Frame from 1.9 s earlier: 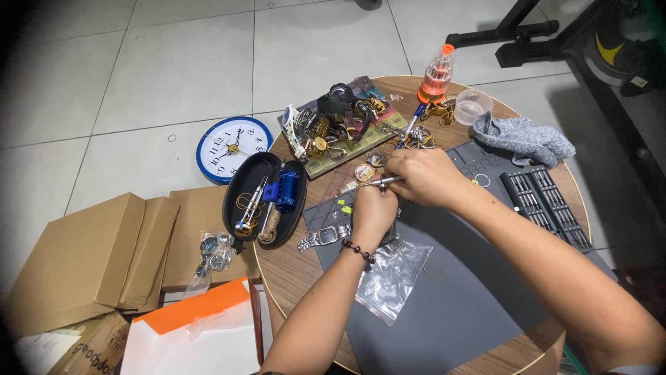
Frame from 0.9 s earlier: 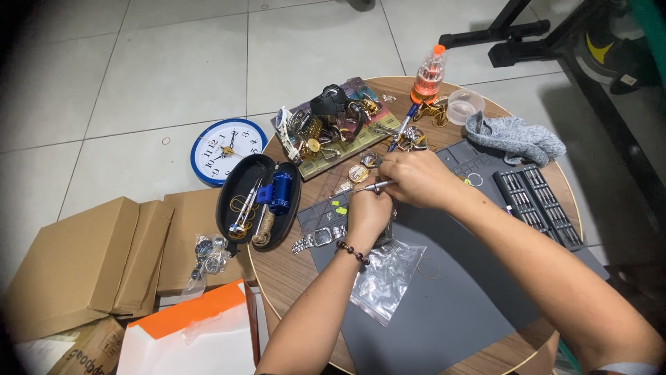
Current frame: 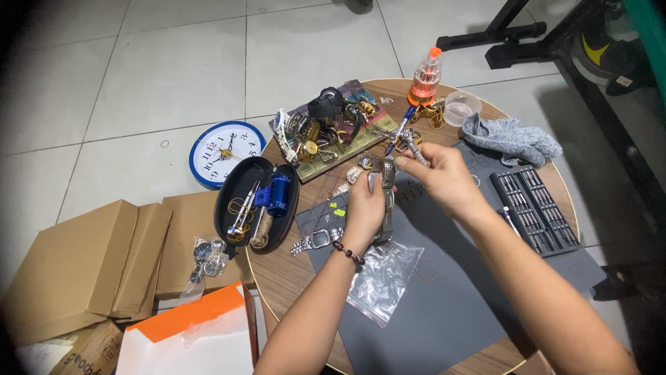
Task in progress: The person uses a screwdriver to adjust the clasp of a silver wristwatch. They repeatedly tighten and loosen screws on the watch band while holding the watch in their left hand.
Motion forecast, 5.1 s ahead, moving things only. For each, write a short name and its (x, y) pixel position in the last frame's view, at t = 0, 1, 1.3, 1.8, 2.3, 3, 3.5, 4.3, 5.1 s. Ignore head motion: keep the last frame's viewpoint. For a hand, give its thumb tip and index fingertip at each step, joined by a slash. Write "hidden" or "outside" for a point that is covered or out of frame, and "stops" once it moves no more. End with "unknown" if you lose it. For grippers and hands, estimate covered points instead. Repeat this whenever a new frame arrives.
silver metal-band wristwatch: (385, 195) (376, 194) (375, 194) (380, 195) (308, 167) (312, 173) (360, 186) (366, 196) (370, 195)
silver precision screwdriver: (415, 152) (378, 174) (377, 175) (379, 178) (378, 173) (364, 178) (405, 172) (424, 174) (402, 180)
left hand: (380, 178)/(386, 180) (380, 189)/(389, 192) (380, 191)/(387, 192) (385, 193)/(393, 194) (299, 159)/(309, 151) (315, 151)/(327, 140) (354, 157)/(375, 150) (364, 164)/(374, 169) (368, 162)/(377, 166)
right hand: (396, 160)/(396, 159) (386, 182)/(387, 179) (381, 184)/(384, 177) (386, 187)/(389, 178) (374, 185)/(373, 178) (360, 186)/(360, 186) (413, 182)/(406, 169) (432, 177)/(427, 172) (410, 184)/(403, 185)

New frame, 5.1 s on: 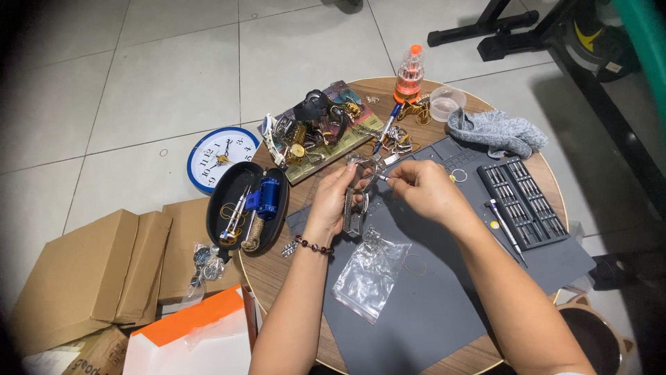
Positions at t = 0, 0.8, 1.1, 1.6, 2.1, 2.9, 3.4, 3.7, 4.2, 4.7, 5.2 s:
right hand: (394, 183)/(389, 184) (391, 184)/(386, 184) (392, 182)/(387, 182) (391, 180)/(385, 182) (391, 180)/(384, 185) (388, 180)/(384, 188) (395, 177)/(387, 194) (391, 181)/(390, 185) (392, 184)/(389, 190) (394, 182)/(391, 197) (394, 183)/(387, 198)

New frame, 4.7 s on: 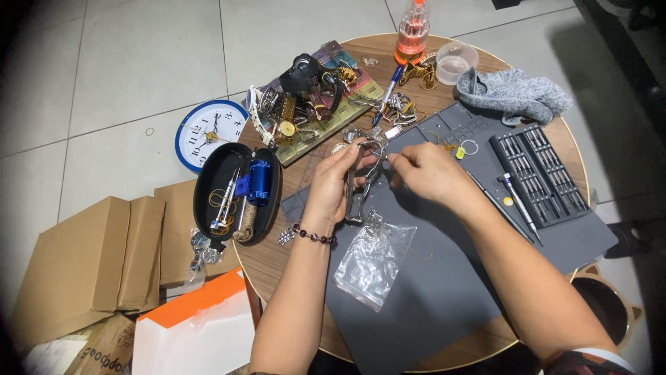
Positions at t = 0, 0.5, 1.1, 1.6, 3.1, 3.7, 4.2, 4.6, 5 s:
silver metal-band wristwatch: (360, 180) (360, 181) (359, 179) (359, 178) (371, 178) (353, 176) (299, 175) (301, 169) (294, 161)
silver precision screwdriver: (388, 157) (388, 158) (399, 163) (387, 156) (389, 139) (380, 143) (318, 143) (348, 144) (347, 161)
left hand: (356, 146)/(363, 139) (355, 146)/(362, 138) (352, 145)/(360, 139) (355, 144)/(362, 138) (360, 145)/(369, 147) (350, 145)/(367, 152) (292, 141)/(313, 148) (289, 139)/(306, 141) (274, 136)/(297, 128)
right hand: (397, 160)/(393, 176) (396, 161)/(389, 178) (393, 163)/(395, 166) (395, 160)/(393, 171) (366, 146)/(378, 148) (371, 151)/(370, 149) (318, 151)/(327, 152) (341, 157)/(346, 162) (344, 170)/(344, 170)

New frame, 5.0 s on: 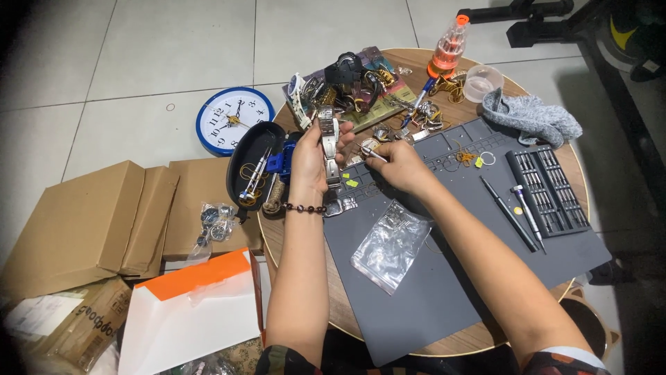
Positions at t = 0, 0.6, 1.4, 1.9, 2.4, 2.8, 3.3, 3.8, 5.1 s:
silver metal-band wristwatch: (330, 146) (333, 143) (338, 143) (343, 145) (310, 180) (252, 321) (283, 304) stops
silver precision screwdriver: (375, 155) (415, 140) hidden hidden (541, 334) (532, 336) stops
left hand: (317, 120)/(337, 117) (324, 118)/(343, 114) (334, 117)/(351, 117) (334, 120)/(353, 118) (304, 157)/(325, 154) (251, 291)/(273, 282) (285, 273)/(303, 278) (285, 272)/(303, 274) (284, 272)/(298, 277)
right hand: (371, 163)/(370, 164) (407, 146)/(407, 155) outside outside/(643, 300) (528, 354)/(512, 369) (503, 328)/(515, 350) (496, 327)/(507, 361) (497, 328)/(496, 368) (514, 338)/(526, 372)

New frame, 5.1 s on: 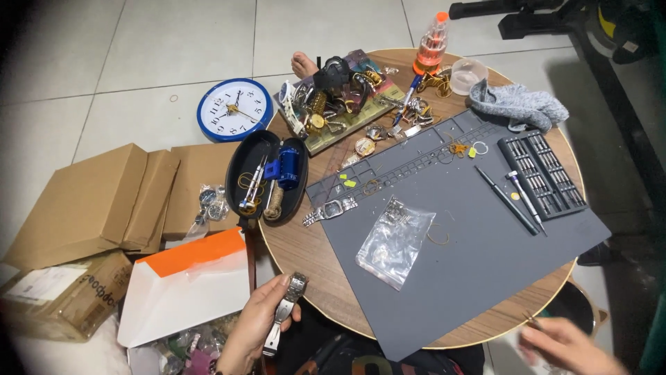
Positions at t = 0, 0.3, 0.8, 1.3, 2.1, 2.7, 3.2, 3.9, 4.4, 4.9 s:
silver metal-band wristwatch: (285, 310) (255, 283) (397, 157) (405, 172) (416, 167) (406, 170) (387, 171) (368, 157) stops
silver precision screwdriver: (534, 322) (610, 234) (473, 114) (451, 134) (460, 129) (452, 137) (441, 142) (471, 202) (476, 220) (476, 220)
left hand: (287, 279)/(301, 283) (261, 250)/(287, 252) (391, 139)/(405, 130) (399, 150)/(413, 146) (407, 162)/(416, 138) (402, 156)/(418, 146) (391, 153)/(413, 162) (369, 141)/(390, 137) stops
right hand: (521, 325)/(536, 357) (598, 249)/(586, 259) (459, 123)/(453, 125) (433, 141)/(436, 157) (440, 137)/(440, 150) (428, 140)/(427, 154) (420, 156)/(419, 153) (471, 218)/(468, 210) (517, 221)/(517, 214) (537, 226)/(541, 226)

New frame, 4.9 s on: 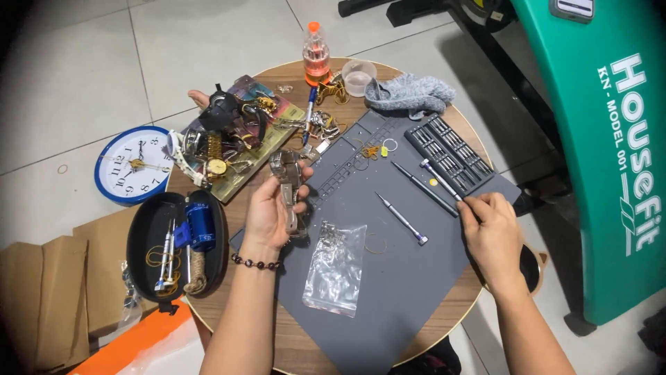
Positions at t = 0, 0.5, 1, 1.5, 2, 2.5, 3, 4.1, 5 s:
silver precision screwdriver with blue band: (441, 180) (441, 180) (445, 179) (395, 176) (312, 168) (312, 190) (315, 189) (319, 191) (318, 195)
left hand: (283, 175)/(302, 163) (284, 175)/(304, 162) (286, 174)/(307, 163) (284, 172)/(308, 162) (290, 171)/(314, 174) (289, 174)/(307, 175) stops
right hand: (461, 205)/(464, 203) (466, 209)/(472, 211) (472, 201)/(475, 207) (412, 153)/(418, 151) (329, 170)/(316, 166) (325, 191)/(305, 180) (332, 190)/(312, 182) (330, 190)/(311, 182) (327, 194)/(306, 183)

